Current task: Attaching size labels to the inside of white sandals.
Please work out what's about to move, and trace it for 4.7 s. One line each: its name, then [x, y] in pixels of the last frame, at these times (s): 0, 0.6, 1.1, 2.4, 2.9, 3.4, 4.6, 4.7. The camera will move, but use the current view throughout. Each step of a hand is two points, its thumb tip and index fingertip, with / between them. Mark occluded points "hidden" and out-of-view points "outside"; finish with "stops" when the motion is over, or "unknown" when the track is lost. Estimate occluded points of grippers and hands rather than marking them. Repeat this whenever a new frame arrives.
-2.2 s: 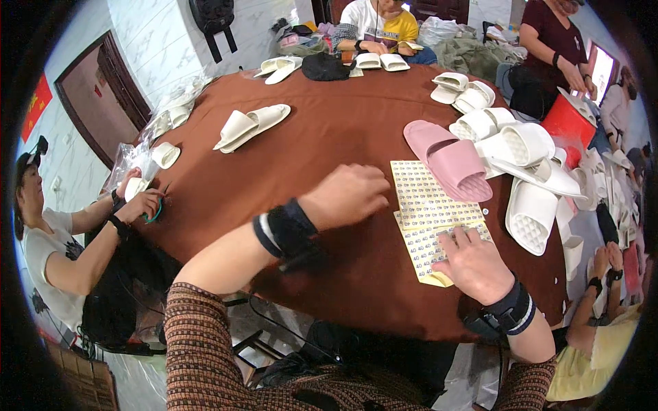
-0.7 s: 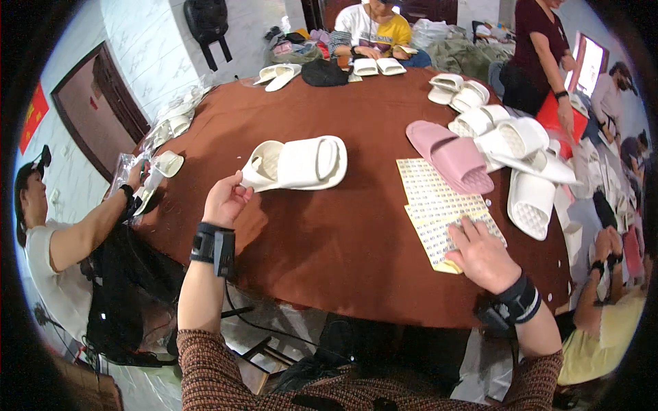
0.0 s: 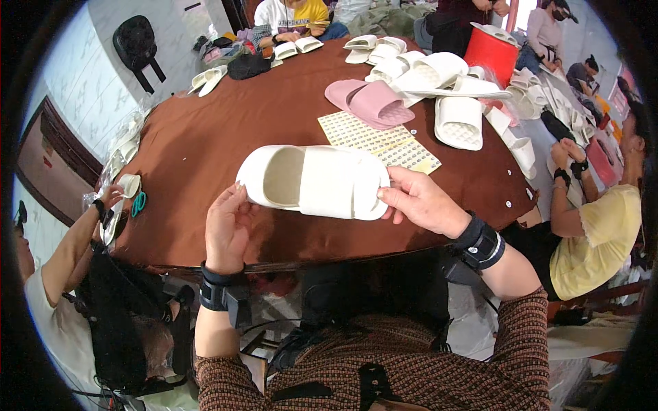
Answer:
white slide sandal: [286, 180] [288, 172] [289, 186] [312, 236] [315, 240] [315, 200] [313, 186] [313, 186]
white slide sandal: [339, 183] [364, 182] [378, 178] [344, 175] [342, 180] [292, 129] [265, 197] [265, 197]
left hand: [240, 184]/[248, 181] [235, 180]/[241, 177] [235, 227]/[241, 214] [297, 211]/[295, 210] [311, 210]/[313, 188] [270, 180]/[283, 156] [230, 187]/[241, 175] [229, 193]/[236, 180]
right hand: [379, 190]/[371, 187] [406, 191]/[397, 186] [417, 191]/[409, 194] [395, 194]/[387, 195] [385, 199]/[377, 200] [421, 175]/[407, 167] [395, 213]/[385, 207] [399, 209]/[389, 204]

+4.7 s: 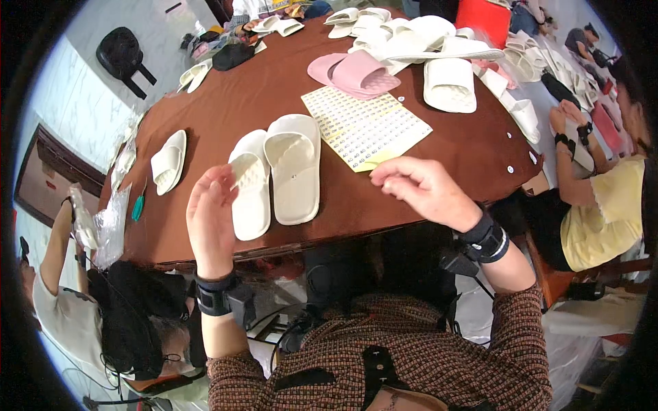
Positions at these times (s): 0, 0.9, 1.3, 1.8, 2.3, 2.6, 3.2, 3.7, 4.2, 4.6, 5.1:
yellow size sticker sheet: [378, 136] [378, 136] [375, 134] [368, 136] [365, 131] stops
left hand: [216, 183]/[222, 170] [283, 205]/[282, 190] [397, 181]/[396, 161] [373, 176]/[359, 161] [374, 171]/[365, 155] [389, 173]/[383, 154] [391, 175]/[388, 157] unknown
right hand: [387, 183]/[377, 178] [430, 130]/[422, 124] [425, 132]/[418, 127] [413, 146]/[404, 137] [411, 143]/[402, 134] [408, 143]/[399, 136] [405, 147]/[395, 137] [406, 146]/[398, 131] [412, 145]/[401, 127] [393, 135]/[375, 110] [288, 169]/[265, 163]

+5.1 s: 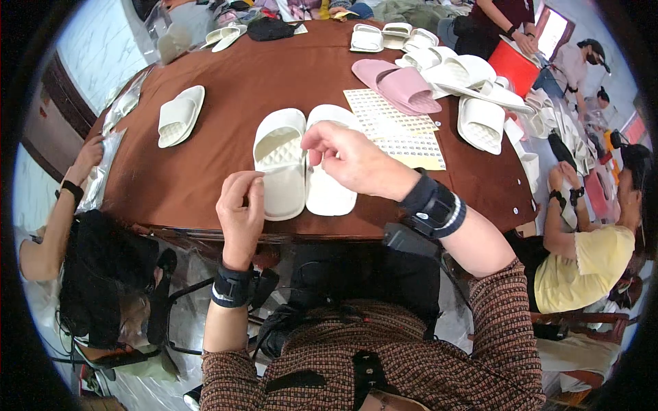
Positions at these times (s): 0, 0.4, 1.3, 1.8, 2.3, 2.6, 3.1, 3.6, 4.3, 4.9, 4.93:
white slide sandal: [329, 183] [329, 183] [329, 183] [329, 183] [329, 183] [329, 183] [329, 183] [329, 183] [329, 183] [329, 163] [329, 163]
left hand: [258, 182]/[262, 179] [261, 189]/[264, 181] [270, 195]/[280, 184] [266, 197]/[278, 184] [266, 198]/[274, 189] [265, 194]/[272, 185] [264, 196]/[271, 187] [262, 195]/[272, 184] [253, 191]/[257, 177] [260, 153]/[262, 126] [263, 152]/[265, 127]
right hand: [331, 158]/[308, 145] [296, 162]/[280, 154] [291, 161]/[278, 153] [297, 161]/[282, 156] [303, 167]/[287, 161] [302, 175]/[286, 169] [317, 179]/[304, 181] [335, 140]/[328, 134] [342, 135]/[337, 121] [332, 133]/[331, 107] [331, 135]/[330, 108]

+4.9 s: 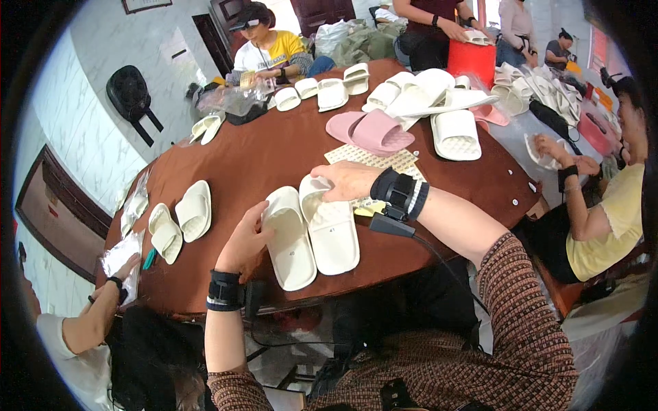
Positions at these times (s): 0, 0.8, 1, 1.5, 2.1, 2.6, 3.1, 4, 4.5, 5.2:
white slide sandal: [329, 225] [328, 169] [333, 185] [329, 217] [338, 213] [325, 219] [311, 228] [408, 93] stops
white slide sandal: [288, 237] [262, 232] [270, 238] [273, 249] [272, 254] [276, 248] [270, 246] [381, 97] stops
left hand: [271, 231]/[267, 207] [238, 229]/[221, 214] [250, 234]/[230, 222] [269, 265]/[244, 245] [265, 273]/[245, 253] [278, 273]/[256, 254] [286, 275]/[265, 250] [276, 295]/[255, 278] [228, 280]/[209, 266] [188, 239]/[187, 242]
right hand: [324, 199]/[317, 174] [346, 146]/[352, 102] [343, 171]/[348, 126] [341, 204]/[347, 164] [365, 183]/[374, 193] [351, 194]/[359, 204] [320, 216]/[332, 223] [447, 102]/[441, 99] [398, 134]/[389, 125] [388, 165]/[381, 167]

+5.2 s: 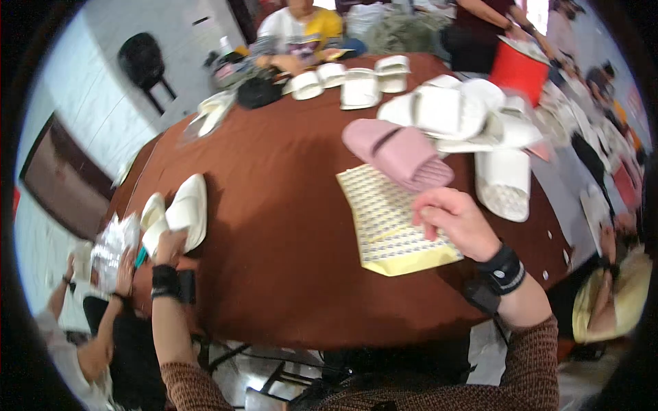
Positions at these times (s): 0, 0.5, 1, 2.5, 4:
white slide sandal: [184, 218] [188, 220] [264, 246] [307, 271] [297, 284]
white slide sandal: [193, 198] [201, 202] [292, 212] [402, 224] [345, 267]
left hand: [183, 235]/[182, 238] [178, 239]/[182, 232] [233, 266]/[243, 254] [239, 271]/[240, 263] [301, 330]/[299, 319]
right hand: [424, 211]/[414, 210] [414, 217]/[404, 216] [417, 212]/[407, 207] [435, 182]/[415, 187] [421, 223]/[410, 215]

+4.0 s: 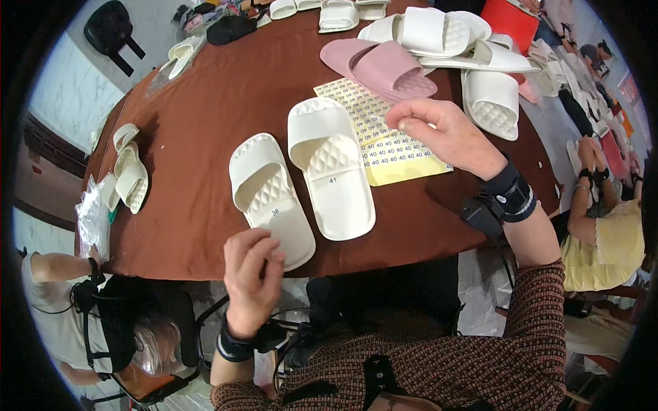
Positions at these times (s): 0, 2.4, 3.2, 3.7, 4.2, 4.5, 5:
left hand: [276, 256]/[273, 242] [343, 232]/[336, 216] stops
right hand: [403, 127]/[390, 121] [347, 169]/[323, 159] [344, 167]/[320, 162] stops

